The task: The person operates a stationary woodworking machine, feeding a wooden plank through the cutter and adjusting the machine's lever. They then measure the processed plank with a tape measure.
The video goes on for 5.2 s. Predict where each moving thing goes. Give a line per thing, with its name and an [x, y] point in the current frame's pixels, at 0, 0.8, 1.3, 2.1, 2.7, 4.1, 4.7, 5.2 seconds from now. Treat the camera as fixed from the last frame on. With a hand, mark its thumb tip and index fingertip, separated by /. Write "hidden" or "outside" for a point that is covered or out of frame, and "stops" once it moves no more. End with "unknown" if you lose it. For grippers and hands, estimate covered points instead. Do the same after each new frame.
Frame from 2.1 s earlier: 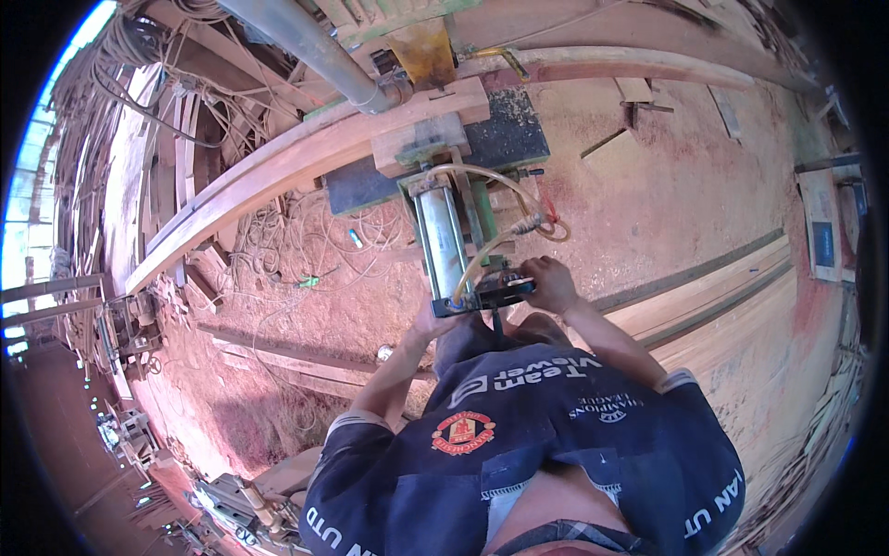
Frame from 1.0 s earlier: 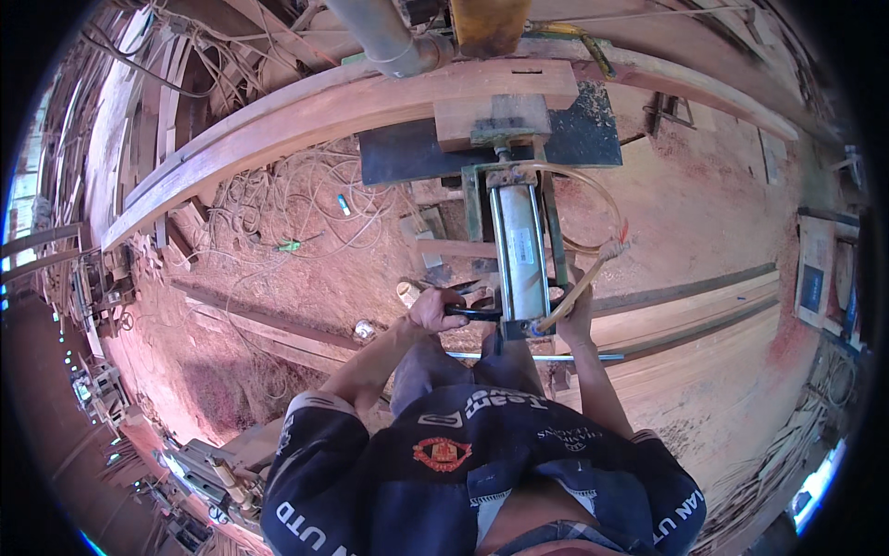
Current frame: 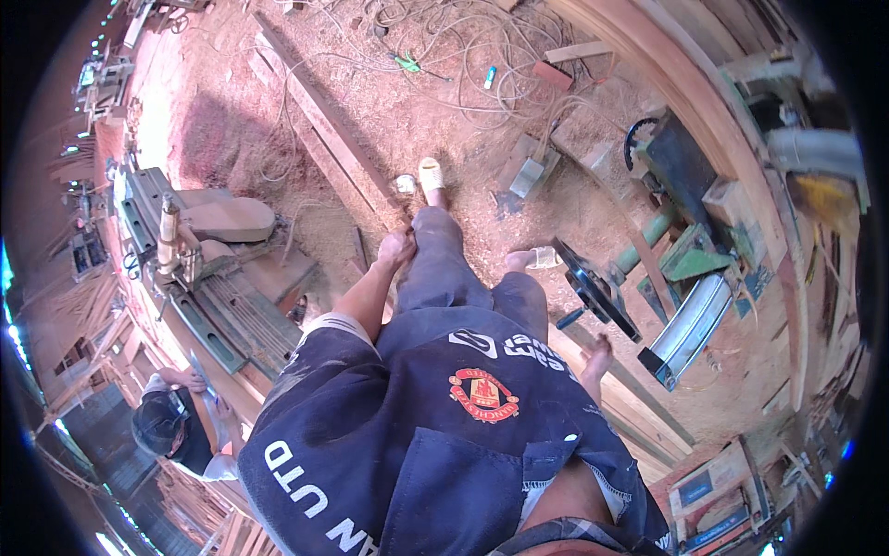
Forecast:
green air blow gun with hose: [408, 64] [408, 64] [408, 64] [447, 177] [720, 155] [811, 318] [812, 224] [814, 195]
left hand: [414, 232]/[409, 232] [375, 176]/[369, 175] [368, 166]/[362, 167] [450, 193]/[475, 166] [752, 227]/[757, 195] [694, 426]/[694, 412] [755, 427]/[754, 413] [760, 419]/[768, 398]
right hand: [604, 338]/[597, 335] [446, 97]/[455, 98] [437, 100]/[448, 102] [514, 215]/[536, 223] [703, 395]/[706, 391] [826, 323]/[823, 315] [800, 242]/[806, 236] [807, 236]/[810, 212]

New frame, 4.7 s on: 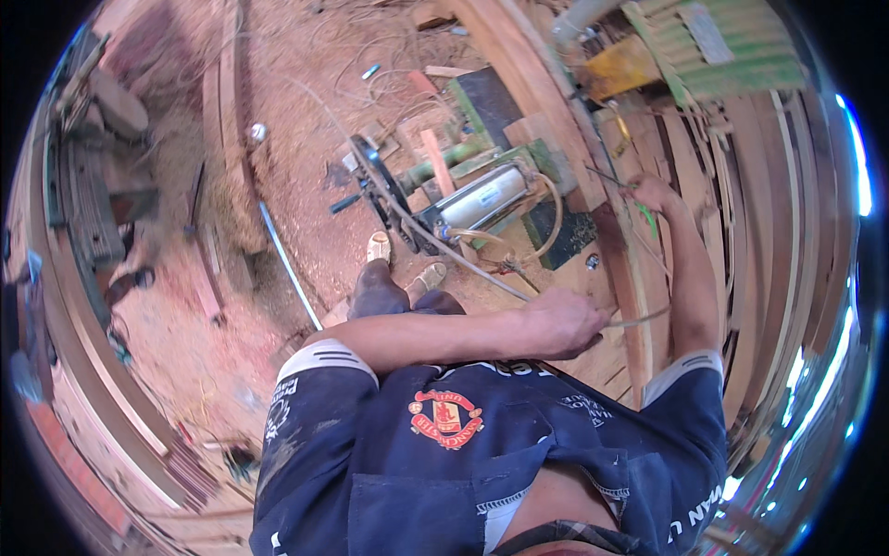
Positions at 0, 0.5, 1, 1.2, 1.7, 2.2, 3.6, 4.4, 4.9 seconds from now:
green air blow gun with hose: [645, 208] [648, 187] [652, 187] [641, 171] [650, 192] [641, 173] [637, 369] [590, 367] [513, 337]
tape measure blade strip: [289, 267] [289, 267] [289, 267] [289, 267] [289, 267] [289, 267] [285, 261] [154, 234] [306, 210]
left hand: [593, 340]/[587, 325] [598, 341]/[604, 317] [599, 333]/[600, 311] [589, 327]/[591, 306] [589, 327]/[584, 316] [579, 319]/[579, 299] [294, 275]/[292, 280] [175, 230]/[184, 221] unknown
right hand: [622, 193]/[631, 195] [631, 191]/[637, 179] [639, 192]/[645, 185] [635, 183]/[640, 174] [637, 195]/[644, 186] [632, 184]/[641, 177] [655, 288]/[648, 301] [609, 342]/[597, 343] [520, 335]/[498, 304]

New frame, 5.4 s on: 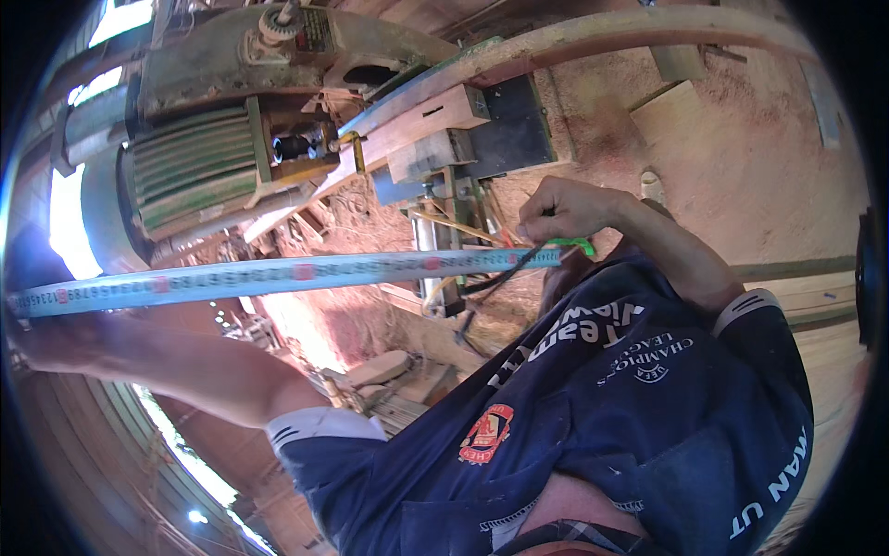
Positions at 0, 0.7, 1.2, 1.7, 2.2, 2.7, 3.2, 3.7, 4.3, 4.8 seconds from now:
green air blow gun with hose: [572, 243] [622, 219] [627, 238] [616, 268] [610, 277] [616, 294] [613, 297] [618, 293] [624, 224] [587, 209]
tape measure blade strip: [285, 274] [195, 168] [289, 118] [290, 85] [324, 109] [348, 101] [342, 108] [358, 106] [361, 104] [419, 106]
left hand: [24, 279]/[28, 252] [129, 162]/[155, 150] [383, 101]/[379, 106] [390, 87]/[384, 87] [372, 90]/[365, 92] [373, 86]/[369, 78] [367, 90]/[362, 92] [371, 94]/[363, 95] [370, 97]/[371, 101] [371, 88]/[366, 91]
right hand: [519, 234]/[533, 238] [618, 178]/[617, 196] [627, 203]/[625, 220] [636, 241]/[628, 240] [632, 254]/[621, 255] [632, 278]/[626, 271] [631, 282]/[623, 276] [638, 278]/[628, 274] [641, 212]/[633, 213] [578, 194]/[590, 198]

